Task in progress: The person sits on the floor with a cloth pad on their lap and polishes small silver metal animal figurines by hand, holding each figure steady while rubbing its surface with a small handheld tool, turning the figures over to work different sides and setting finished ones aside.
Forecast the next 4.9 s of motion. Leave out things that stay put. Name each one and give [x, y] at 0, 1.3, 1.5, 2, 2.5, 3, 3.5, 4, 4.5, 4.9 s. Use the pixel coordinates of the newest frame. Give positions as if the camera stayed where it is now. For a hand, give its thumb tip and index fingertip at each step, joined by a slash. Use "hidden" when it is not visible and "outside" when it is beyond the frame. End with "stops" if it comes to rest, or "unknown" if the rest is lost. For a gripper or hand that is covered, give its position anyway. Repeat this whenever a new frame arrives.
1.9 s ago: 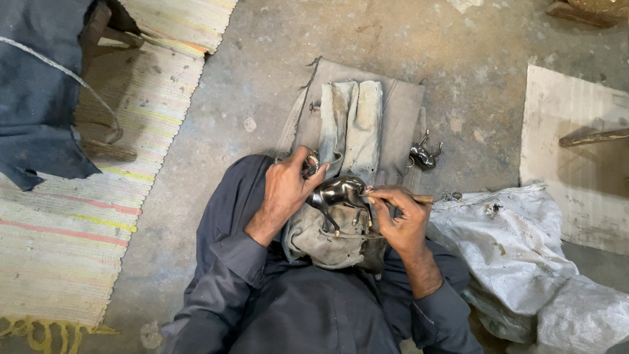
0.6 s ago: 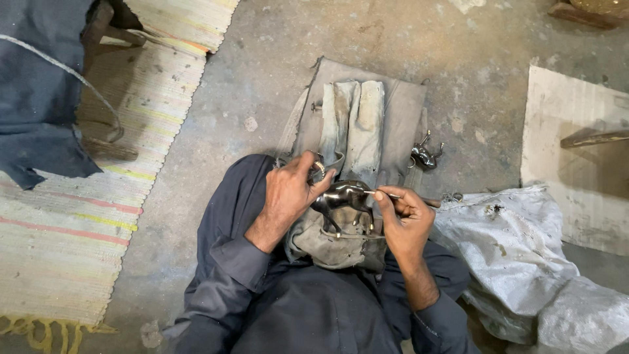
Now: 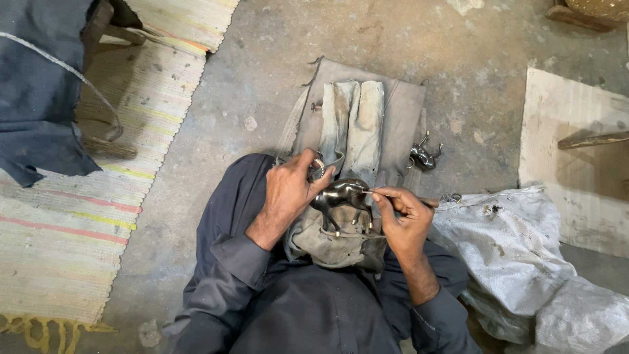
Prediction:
large shiny metal deer figurine: [340, 194] [337, 193] [339, 193] [348, 200] [349, 202] [348, 203] [348, 206] [349, 206] [352, 209] [353, 210]
wooden-handled burnishing tool: [403, 198] [405, 198] [399, 210] [413, 164] [405, 188] [400, 185] [398, 192] [396, 192] [398, 194] [400, 199]
left hand: [331, 169]/[312, 165] [329, 167]/[310, 164] [329, 170]/[310, 166] [332, 215]/[321, 210] [345, 256]/[327, 209] [344, 255]/[331, 220] [344, 254]/[331, 218] [344, 256]/[331, 217] [339, 254]/[331, 212] [336, 253]/[331, 211]
right hand: [377, 196]/[379, 190] [374, 205]/[379, 190] [367, 215]/[380, 193] [380, 175]/[395, 150] [383, 181]/[384, 178] [378, 180]/[379, 178] [375, 189]/[376, 188] [374, 193]/[374, 192] [376, 196]/[378, 196] [377, 203]/[378, 202]

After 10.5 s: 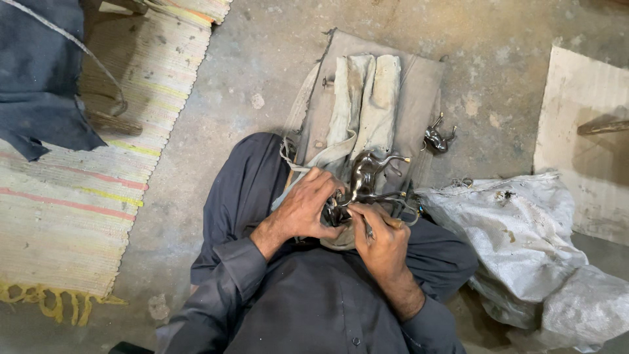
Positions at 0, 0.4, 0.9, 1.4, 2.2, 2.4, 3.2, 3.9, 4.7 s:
large shiny metal deer figurine: [362, 185] [361, 184] [361, 184] [360, 187] [364, 171] stops
wooden-handled burnishing tool: [377, 216] [376, 220] [375, 215] [421, 208] [421, 171] [418, 168] [418, 182] [418, 202] [417, 172]
left hand: [341, 227]/[341, 190] [338, 228]/[339, 191] [339, 228]/[341, 191] [330, 227]/[339, 195] [377, 225]/[359, 200] stops
right hand: [352, 212]/[354, 205] [356, 218]/[353, 212] [355, 215]/[352, 208] [396, 204]/[397, 200] [398, 171]/[398, 167] [394, 168]/[395, 167] [395, 183]/[395, 182] [396, 199]/[397, 198] [394, 173]/[393, 169]

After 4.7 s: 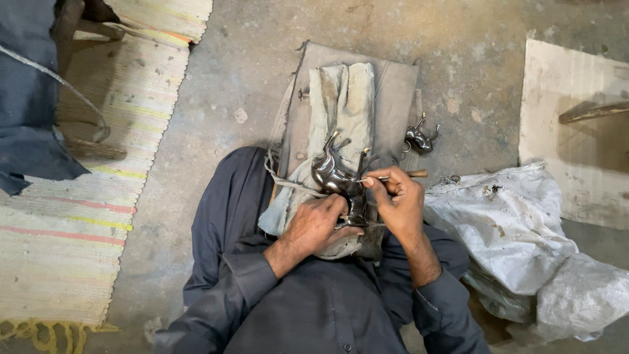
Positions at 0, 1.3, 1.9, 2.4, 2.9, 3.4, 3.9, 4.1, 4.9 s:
large shiny metal deer figurine: [340, 183] [342, 182] [348, 188] [374, 182] [368, 189] [366, 187] stops
wooden-handled burnishing tool: [393, 177] [399, 208] [381, 177] [398, 170] [432, 182] [413, 185] [409, 177] [411, 174] [413, 192]
left hand: [360, 235]/[339, 211] [361, 232]/[340, 211] [384, 257]/[379, 208] [351, 209]/[380, 151] [372, 202]/[390, 156] [371, 200]/[387, 152] [370, 201]/[386, 152] [372, 202]/[385, 151] [376, 193]/[381, 150]
right hand: [371, 180]/[370, 175] [375, 209]/[375, 207] [361, 210]/[366, 187] [361, 189]/[368, 196] [404, 184]/[410, 170] [390, 188]/[383, 179] [387, 183]/[381, 175] [388, 182]/[383, 176] [383, 191]/[385, 186]

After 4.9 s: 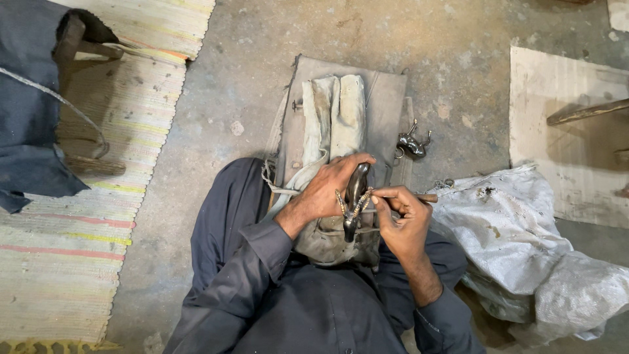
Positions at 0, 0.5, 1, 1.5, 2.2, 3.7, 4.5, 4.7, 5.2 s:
wooden-handled burnishing tool: [404, 198] [402, 183] [403, 181] [403, 192] [401, 193] [393, 206] [392, 209] [391, 210] [394, 196]
left hand: [368, 200]/[371, 158] [365, 201]/[372, 157] [365, 200]/[370, 158] [368, 199]/[369, 158] [349, 192]/[351, 154] [336, 196]/[355, 173] stops
right hand: [376, 198]/[377, 193] [378, 187]/[376, 181] [379, 187]/[377, 182] [378, 193]/[379, 190] [376, 193]/[377, 188] [370, 205]/[369, 199] [367, 209]/[370, 207] [366, 211]/[367, 209] [370, 196]/[370, 190]

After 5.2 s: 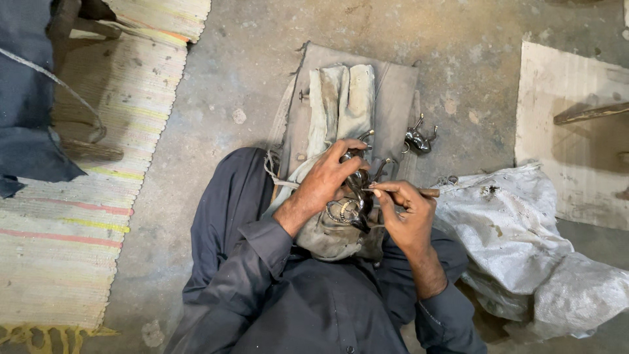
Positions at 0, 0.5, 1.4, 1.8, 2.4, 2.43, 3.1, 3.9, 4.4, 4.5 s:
large shiny metal deer figurine: [357, 186] [358, 186] [356, 186] [357, 186] [358, 180] [359, 181] [358, 181] [351, 168] [349, 174] [349, 175]
wooden-handled burnishing tool: [403, 192] [404, 194] [404, 204] [403, 208] [416, 189] [422, 185] [415, 188] [407, 192] [373, 138] [371, 136]
left hand: [344, 191]/[364, 166] [344, 191]/[364, 166] [343, 190]/[363, 167] [345, 192]/[363, 167] [346, 192]/[370, 167] [345, 193]/[372, 170] [331, 189]/[327, 165] [332, 138]/[336, 125] stops
right hand: [379, 190]/[378, 184] [379, 196]/[379, 193] [377, 203]/[379, 201] [376, 207]/[378, 205] [394, 189]/[392, 182] [390, 190]/[390, 181] [360, 190]/[367, 170] [385, 191]/[390, 179] [352, 149]/[349, 143] [349, 149]/[345, 144]

